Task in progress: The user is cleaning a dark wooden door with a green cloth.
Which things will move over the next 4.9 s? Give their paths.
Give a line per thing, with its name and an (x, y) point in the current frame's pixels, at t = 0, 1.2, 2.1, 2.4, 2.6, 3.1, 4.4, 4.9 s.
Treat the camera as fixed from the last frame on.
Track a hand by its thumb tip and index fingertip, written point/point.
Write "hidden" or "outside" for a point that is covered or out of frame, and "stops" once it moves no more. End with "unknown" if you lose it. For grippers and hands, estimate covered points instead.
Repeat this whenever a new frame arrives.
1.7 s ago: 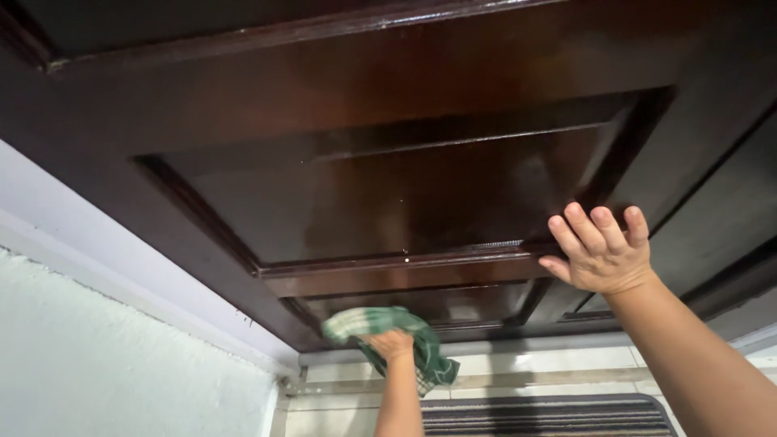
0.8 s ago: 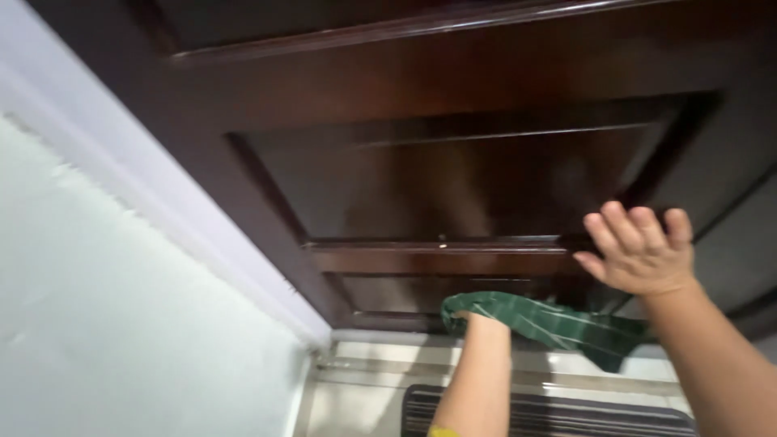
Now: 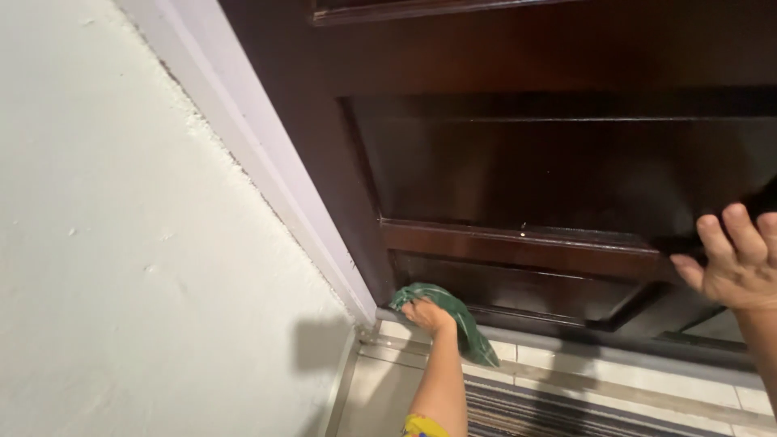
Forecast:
green plaid cloth: (443, 310) (397, 330) (397, 338) (393, 345) (394, 322) (360, 226) (538, 335) (562, 404)
left hand: (446, 303)/(433, 308) (403, 325)/(411, 298) (414, 331)/(409, 303) (418, 324)/(409, 302) (392, 313)/(385, 292) (367, 215)/(339, 193) (509, 315)/(524, 306) (551, 372)/(548, 372)

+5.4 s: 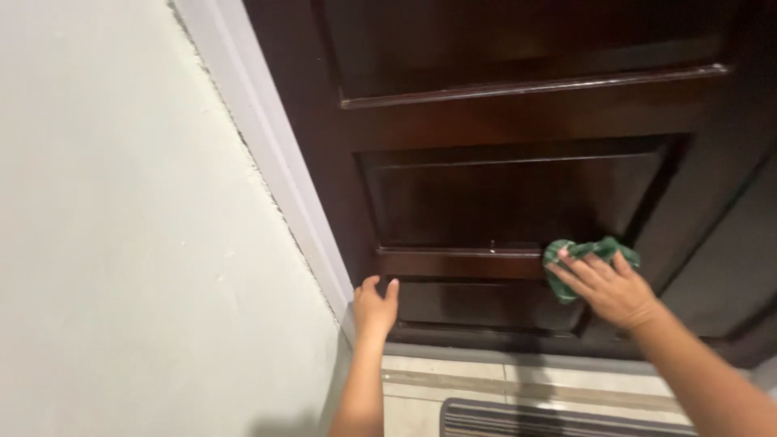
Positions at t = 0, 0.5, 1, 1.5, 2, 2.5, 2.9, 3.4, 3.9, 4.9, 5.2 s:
green plaid cloth: (585, 261) (416, 243) (620, 260) (457, 249) (410, 162) (530, 177) (636, 176) (609, 239) (417, 181) (474, 251) (410, 255)
left hand: (397, 283)/(378, 277) (382, 280)/(368, 274) (388, 272)/(366, 250) (379, 287)/(381, 256) (375, 282)/(381, 261) (383, 276)/(374, 247) (390, 280)/(380, 248) (388, 283)/(383, 250) (381, 284)/(372, 253) stops
right hand: (580, 283)/(553, 262) (404, 267)/(390, 252) (610, 280)/(577, 259) (438, 264)/(425, 250) (376, 157)/(373, 152) (526, 174)/(510, 169) (641, 183)/(650, 168) (623, 236)/(637, 222) (429, 192)/(416, 172) (475, 272)/(481, 248) (428, 270)/(425, 245)

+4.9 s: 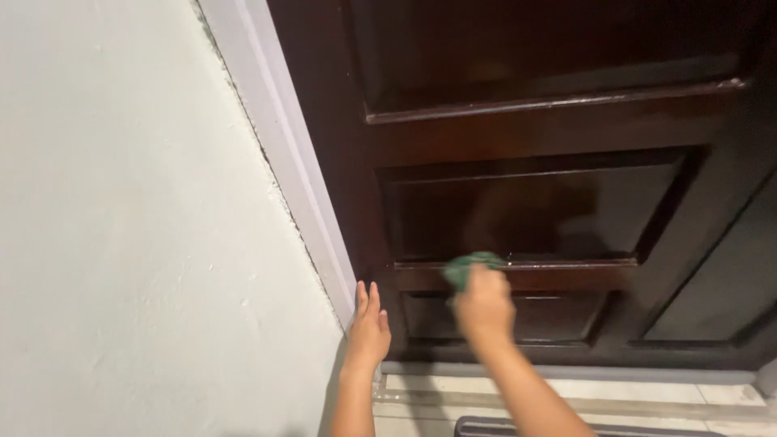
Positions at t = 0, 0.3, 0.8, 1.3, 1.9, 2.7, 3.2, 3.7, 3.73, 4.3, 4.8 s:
green plaid cloth: (471, 269) (408, 277) (600, 278) (742, 99) (640, 298) outside (638, 290) (591, 367) (590, 372) (686, 214) (487, 265)
left hand: (382, 312)/(372, 282) (381, 310)/(372, 281) (421, 291)/(394, 263) (434, 280)/(397, 256) (428, 291)/(401, 258) (428, 305)/(397, 270) (539, 281)/(527, 248) (559, 277)/(570, 250) (559, 277)/(570, 251) (543, 294)/(541, 260) (405, 309)/(377, 286)
right hand: (473, 290)/(478, 267) (427, 291)/(423, 266) (611, 298)/(612, 270) (736, 109)/outside (652, 294)/(667, 276) outside (646, 289)/(665, 271) (602, 370)/(614, 353) (603, 373)/(613, 356) (687, 213)/(714, 196) (483, 269)/(476, 262)

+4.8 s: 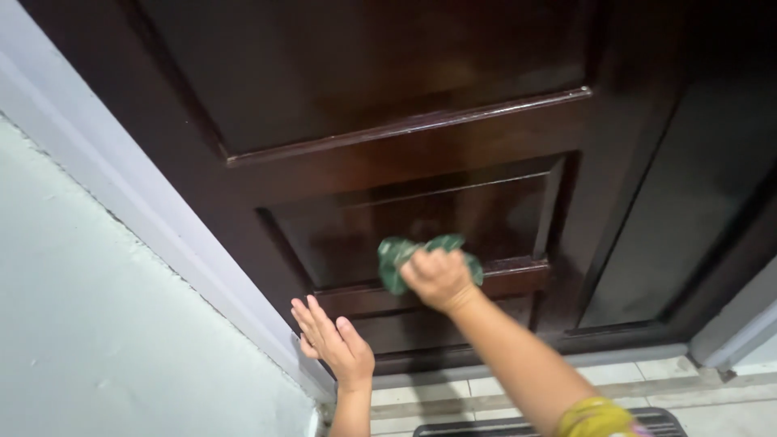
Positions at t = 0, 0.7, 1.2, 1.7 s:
green plaid cloth: (422, 260) (461, 285) (306, 290) (242, 196)
left hand: (342, 319)/(310, 299) (288, 341)/(261, 321) (290, 341)/(278, 320) (271, 366)/(283, 342)
right hand: (419, 265)/(411, 259) (454, 298)/(444, 282) (308, 295)/(292, 283) (230, 213)/(204, 198)

